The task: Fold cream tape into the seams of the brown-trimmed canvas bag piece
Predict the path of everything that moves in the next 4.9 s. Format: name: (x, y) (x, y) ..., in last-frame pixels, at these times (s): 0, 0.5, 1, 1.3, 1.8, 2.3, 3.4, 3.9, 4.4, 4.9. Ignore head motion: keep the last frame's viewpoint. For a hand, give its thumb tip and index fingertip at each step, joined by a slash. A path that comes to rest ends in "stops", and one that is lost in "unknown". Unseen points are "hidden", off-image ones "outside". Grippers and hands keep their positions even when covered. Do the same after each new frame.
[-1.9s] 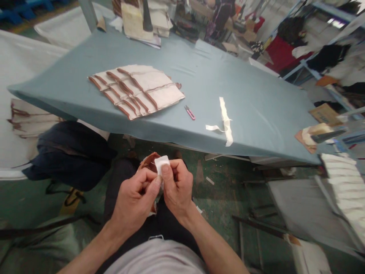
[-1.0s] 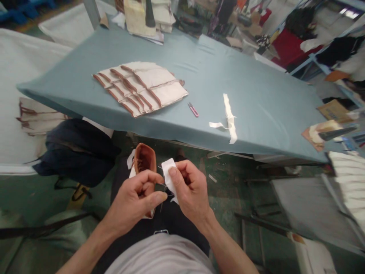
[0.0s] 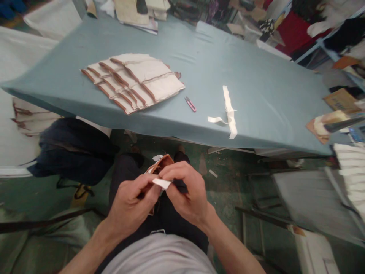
cream tape strip: (162, 183) (157, 189) (134, 199) (135, 193) (147, 190) (160, 201) (162, 180) (158, 181) (157, 181) (151, 177)
brown-trimmed canvas bag piece: (160, 167) (160, 167) (104, 183) (104, 187) (103, 189) (143, 191) (148, 187) (144, 189) (141, 189) (139, 184)
left hand: (159, 184)/(161, 193) (150, 180)/(153, 187) (81, 170)/(101, 190) (102, 194)/(104, 199) (105, 180)/(100, 190) (148, 183)/(155, 183) (156, 173)/(158, 187) (155, 174)/(160, 186) (153, 175)/(158, 184) (147, 172)/(153, 174)
right hand: (163, 181)/(161, 185) (158, 189)/(152, 197) (128, 191)/(136, 194) (131, 186)/(138, 190) (141, 182)/(149, 187) (154, 194)/(159, 198) (154, 174)/(167, 177) (151, 175)/(163, 179) (154, 174)/(162, 179) (147, 170)/(157, 173)

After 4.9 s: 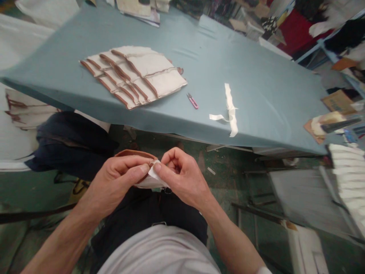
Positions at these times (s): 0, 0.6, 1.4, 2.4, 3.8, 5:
cream tape strip: (155, 172) (155, 169) (158, 168) (169, 182) (170, 198) (169, 199)
brown-trimmed canvas bag piece: (146, 178) (150, 179) (152, 179) (157, 185) (162, 192) (160, 195)
left hand: (152, 167)/(158, 169) (154, 163)/(158, 166) (159, 163)/(161, 170) (157, 167)/(162, 172) (161, 167)/(169, 167) (154, 165)/(154, 176)
right hand: (152, 165)/(161, 168) (151, 163)/(162, 167) (154, 162)/(165, 165) (155, 162)/(164, 167) (164, 171)/(168, 171) (159, 180)/(168, 180)

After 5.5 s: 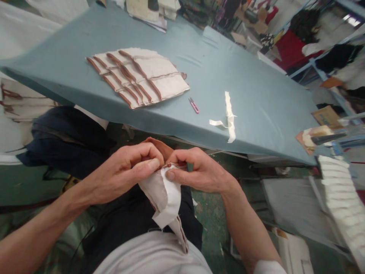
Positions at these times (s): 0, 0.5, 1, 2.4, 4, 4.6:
cream tape strip: (171, 201) (166, 199) (165, 199) (171, 202) (170, 209) (165, 212)
brown-trimmed canvas bag piece: (157, 190) (156, 191) (164, 193) (162, 196) (168, 197) (156, 202)
left hand: (158, 164)/(155, 176) (159, 166)/(156, 177) (157, 167)/(158, 174) (160, 173)/(167, 176) (154, 181)/(164, 175) (158, 187)/(155, 193)
right hand: (160, 177)/(170, 178) (163, 170)/(170, 175) (164, 167)/(174, 174) (166, 177)/(178, 178) (179, 185)/(173, 192) (174, 183)/(165, 188)

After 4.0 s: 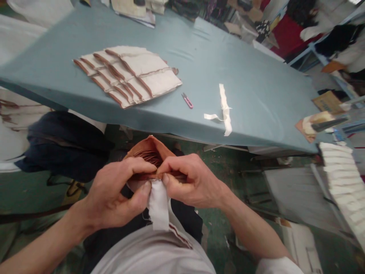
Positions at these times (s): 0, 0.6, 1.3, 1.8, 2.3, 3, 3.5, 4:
cream tape strip: (159, 204) (154, 207) (152, 207) (136, 216) (142, 225) (139, 217) (134, 218) (134, 217)
brown-trimmed canvas bag piece: (156, 192) (145, 198) (158, 197) (156, 206) (162, 217) (159, 221) (155, 219) (157, 214)
left hand: (144, 178)/(152, 171) (147, 183)/(145, 189) (152, 185)/(134, 196) (131, 196)/(121, 202) (143, 204)/(122, 207) (135, 181)/(124, 191) (126, 177)/(118, 199) (135, 185)/(116, 208)
right hand: (167, 180)/(162, 187) (163, 178)/(155, 183) (154, 184)/(155, 190) (147, 188)/(144, 194) (152, 192)/(157, 200) (136, 193)/(149, 199) (151, 188)/(158, 194) (146, 177)/(158, 192)

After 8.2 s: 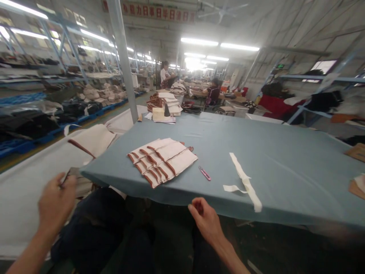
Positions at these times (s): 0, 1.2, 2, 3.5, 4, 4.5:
brown-trimmed canvas bag piece: (182, 161) (257, 194) outside outside outside outside
left hand: (69, 191)/(65, 181) (171, 168)/(168, 173) (203, 271)/outside outside outside outside
right hand: (189, 205)/(191, 207) (277, 126)/(257, 142) outside/(209, 259) outside outside outside

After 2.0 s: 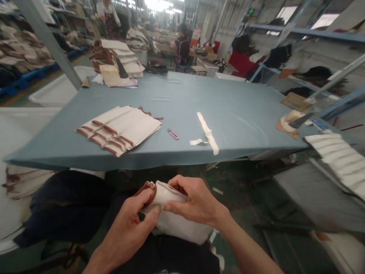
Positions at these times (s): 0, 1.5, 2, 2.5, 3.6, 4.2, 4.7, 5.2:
brown-trimmed canvas bag piece: (177, 217) (169, 231) (169, 234) (165, 226) (160, 228) (162, 222) (159, 222) (168, 235)
left hand: (159, 202)/(159, 213) (155, 222)/(157, 238) (154, 219)/(148, 237) (150, 214)/(146, 227) (147, 214)/(142, 226) (153, 209)/(148, 220) (150, 208)/(144, 223) (153, 212)/(148, 219)
right hand: (161, 207)/(168, 194) (154, 233)/(166, 222) (152, 228)/(160, 220) (150, 219)/(158, 218) (152, 210)/(157, 216) (153, 208)/(156, 209) (150, 201)/(159, 208) (154, 213)/(156, 214)

